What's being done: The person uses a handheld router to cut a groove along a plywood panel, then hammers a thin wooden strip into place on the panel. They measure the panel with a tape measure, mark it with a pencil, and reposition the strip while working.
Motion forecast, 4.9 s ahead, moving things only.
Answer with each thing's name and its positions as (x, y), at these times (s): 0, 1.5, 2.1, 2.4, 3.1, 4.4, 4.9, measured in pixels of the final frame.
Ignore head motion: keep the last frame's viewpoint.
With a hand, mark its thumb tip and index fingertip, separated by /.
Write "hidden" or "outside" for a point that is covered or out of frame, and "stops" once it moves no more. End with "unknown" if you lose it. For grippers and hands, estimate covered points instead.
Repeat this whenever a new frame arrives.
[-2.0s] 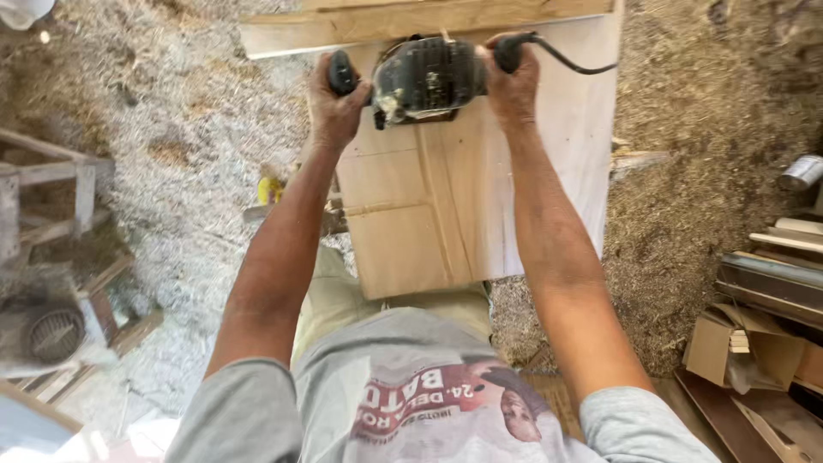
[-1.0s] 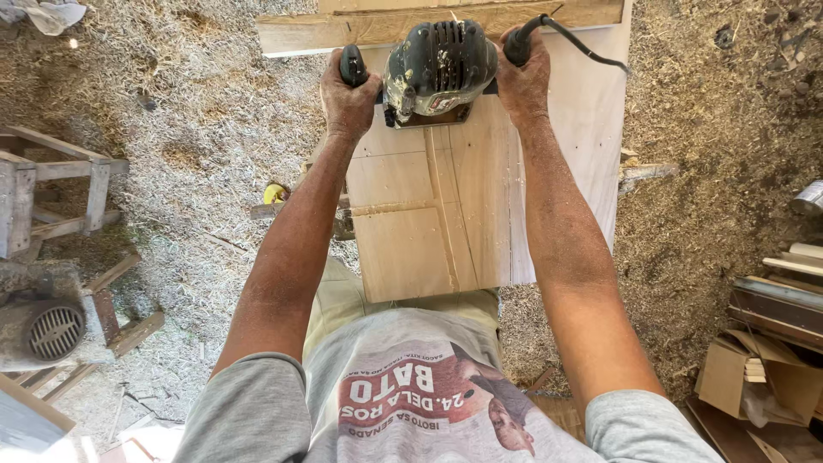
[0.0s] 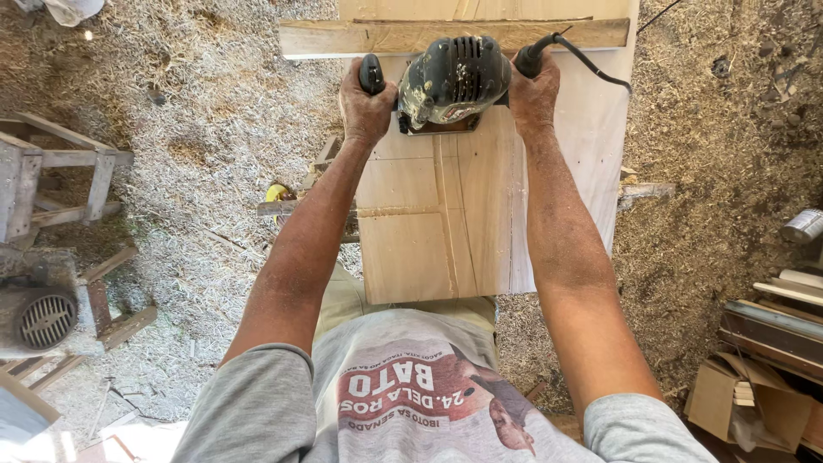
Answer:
dark green handheld router: (453, 82) (447, 86) (433, 85) (428, 84) (400, 83) (364, 83) (362, 82)
left hand: (390, 81)/(379, 70) (389, 79)/(377, 66) (374, 79)/(363, 63) (368, 77)/(355, 56) (338, 71)/(323, 59) (298, 75)/(280, 57) (302, 77)/(290, 67)
right hand: (503, 58)/(515, 66) (502, 64)/(511, 69) (489, 65)/(499, 70) (485, 62)/(492, 66) (454, 59)/(464, 64) (417, 55)/(429, 57) (415, 56)/(426, 59)

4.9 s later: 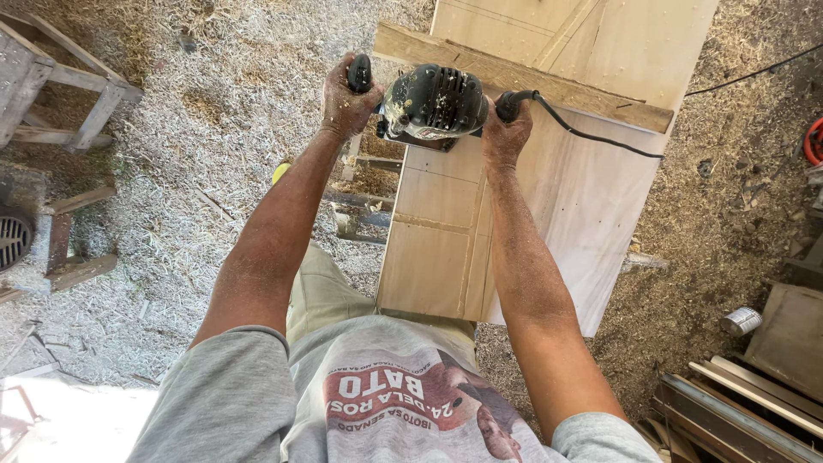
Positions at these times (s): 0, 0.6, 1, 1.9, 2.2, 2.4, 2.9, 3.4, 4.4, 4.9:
dark green handheld router: (433, 105) (431, 104) (425, 101) (388, 98) (412, 112) (499, 149) (563, 222) (559, 217) stops
left hand: (380, 85)/(373, 73) (379, 84)/(371, 70) (373, 81)/(364, 69) (333, 69)/(326, 60) (352, 92)/(338, 63) (457, 129)/(442, 109) (524, 219)/(508, 226) (460, 168)/(444, 164) (416, 92)/(414, 84) outside
right hand: (487, 97)/(497, 103) (485, 94)/(494, 101) (479, 93)/(489, 99) (445, 81)/(458, 77) (468, 100)/(478, 99) (547, 150)/(548, 156) (594, 236)/(598, 247) (575, 185)/(596, 190) (427, 94)/(435, 93) outside

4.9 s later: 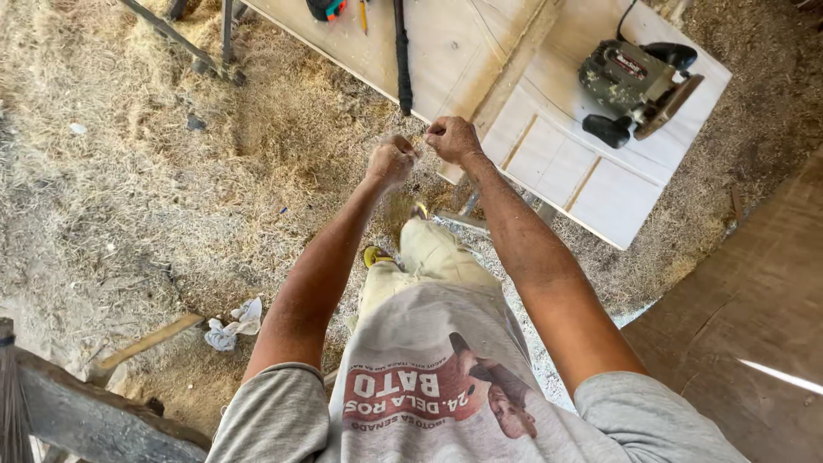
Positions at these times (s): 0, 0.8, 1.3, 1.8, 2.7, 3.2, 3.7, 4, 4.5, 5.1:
black claw hammer: (401, 45) (409, 17) (509, 57) (522, 136) (530, 146) (536, 138) (505, 132) (509, 115) (502, 134) (490, 98)
left hand: (409, 149)/(414, 152) (410, 53)/(399, 52) (471, 132)/(448, 140) (453, 126)/(445, 159) (453, 121)/(446, 149) (462, 146)/(454, 165) (458, 137)/(453, 163) (463, 128)/(459, 162) (467, 128)/(468, 158) (489, 140)/(486, 122)
right hand: (422, 137)/(427, 135) (411, 61)/(409, 34) (512, 89)/(521, 71) (507, 173)/(509, 172) (513, 173)/(528, 168) (538, 120)/(548, 126) (524, 91)/(527, 101) (520, 81)/(525, 91) (524, 120)/(509, 140) (489, 108)/(479, 95)

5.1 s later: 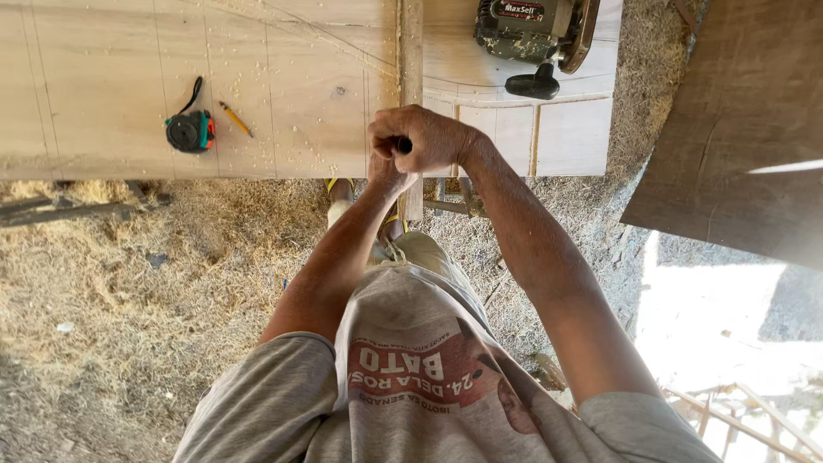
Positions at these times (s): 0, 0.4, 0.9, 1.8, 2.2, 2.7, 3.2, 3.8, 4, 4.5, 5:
thin wooden strip: (410, 71) (410, 71) (410, 71) (410, 71) (411, 70) (411, 70) (422, 51) (413, 44) (413, 50) (507, 180) (492, 241)
black claw hammer: (403, 147) (422, 145) (429, 159) (429, 105) (439, 149) (431, 123) (429, 82) (459, 134) (454, 181) (502, 271) (499, 339)
left hand: (423, 149)/(411, 132) (417, 157)/(410, 143) (414, 189)/(402, 179) (425, 196)/(405, 188) (425, 195)/(404, 191) (428, 196)/(401, 187) (442, 191)/(434, 191) (402, 178)/(388, 161) (393, 182)/(373, 166) (416, 222)/(422, 190) (393, 247)/(405, 211)
right hand: (407, 156)/(391, 154) (412, 134)/(413, 139) (431, 191)/(439, 201) (431, 86)/(437, 116) (457, 166)/(457, 185) (433, 84)/(436, 122) (418, 14)/(426, 57) (477, 120)/(466, 130) (467, 246)/(461, 199) (479, 276)/(486, 266) (488, 329)/(492, 337)

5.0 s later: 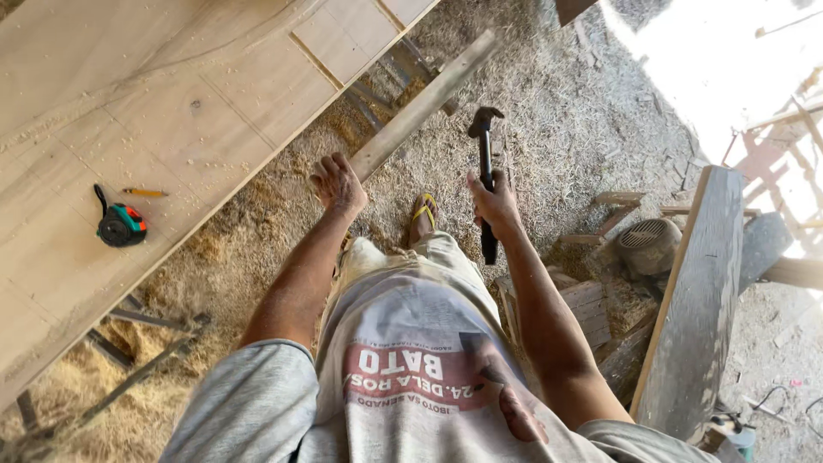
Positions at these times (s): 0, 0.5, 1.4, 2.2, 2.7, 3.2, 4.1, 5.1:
thin wooden strip: (414, 111) (422, 101) (415, 113) (401, 133) (405, 125) (375, 75) (25, 146) (9, 222)
black claw hammer: (486, 177) (424, 181) (449, 164) (472, 107) (465, 118) (425, 88) (167, 116) (100, 136)
teal and black tape measure: (122, 225) (122, 225) (122, 225) (122, 225) (122, 225) (122, 225) (122, 225) (157, 222)
short yellow pencil: (145, 193) (145, 193) (145, 193) (145, 193) (145, 193) (145, 193) hidden (155, 166)
left hand: (355, 194)/(334, 155) (366, 184)/(350, 162) (356, 215)/(337, 191) (340, 236)/(321, 209) (352, 230)/(324, 203) (348, 226)/(335, 212) (165, 185)/(160, 180) (185, 215)/(156, 204)
right hand: (469, 178)/(481, 183) (423, 178)/(427, 202) (448, 165)/(446, 188) (471, 108)/(467, 131) (463, 119)/(465, 139) (423, 110)/(427, 114) (188, 134)/(196, 120) (187, 173)/(179, 162)

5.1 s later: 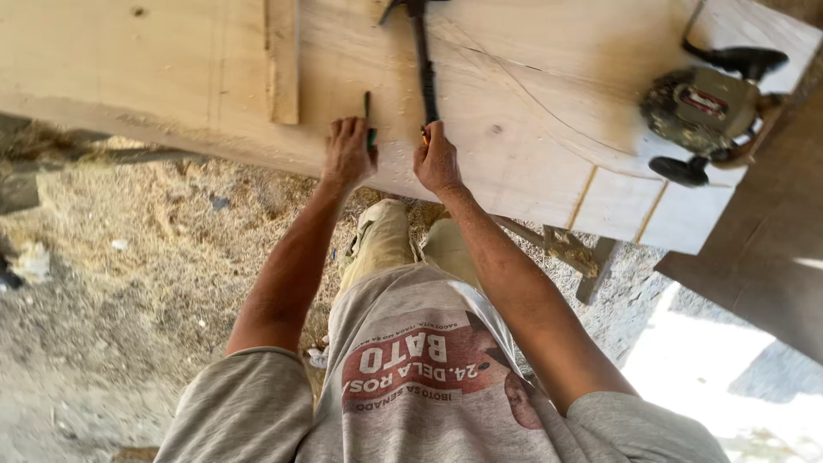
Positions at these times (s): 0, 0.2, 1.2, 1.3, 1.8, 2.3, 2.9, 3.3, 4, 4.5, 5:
teal and black tape measure: (360, 141) (406, 155) (572, 212) (561, 206) (483, 175) (457, 167) (444, 165) (448, 164) (449, 159) (463, 149) (448, 141)
short yellow pencil: (424, 135) (452, 156) (626, 236) (636, 233) (605, 218) (588, 207) (534, 184) (520, 188) (535, 175) (537, 169) (541, 163)
left hand: (374, 148)/(368, 118) (412, 159)/(409, 145) (581, 215)/(556, 200) (571, 210)/(546, 193) (499, 182)/(472, 164) (475, 174)/(453, 157) (452, 169)/(440, 160) (464, 167)/(445, 155) (469, 164)/(446, 147) (477, 150)/(462, 133) (470, 145)/(443, 124)
right hand: (422, 143)/(428, 131) (440, 152)/(443, 151) (615, 216)/(607, 220) (627, 214)/(616, 220) (591, 201)/(580, 210) (573, 191)/(570, 197) (544, 168)/(521, 179) (506, 185)/(512, 180) (520, 165)/(524, 167) (524, 161)/(529, 160) (526, 154)/(532, 156)

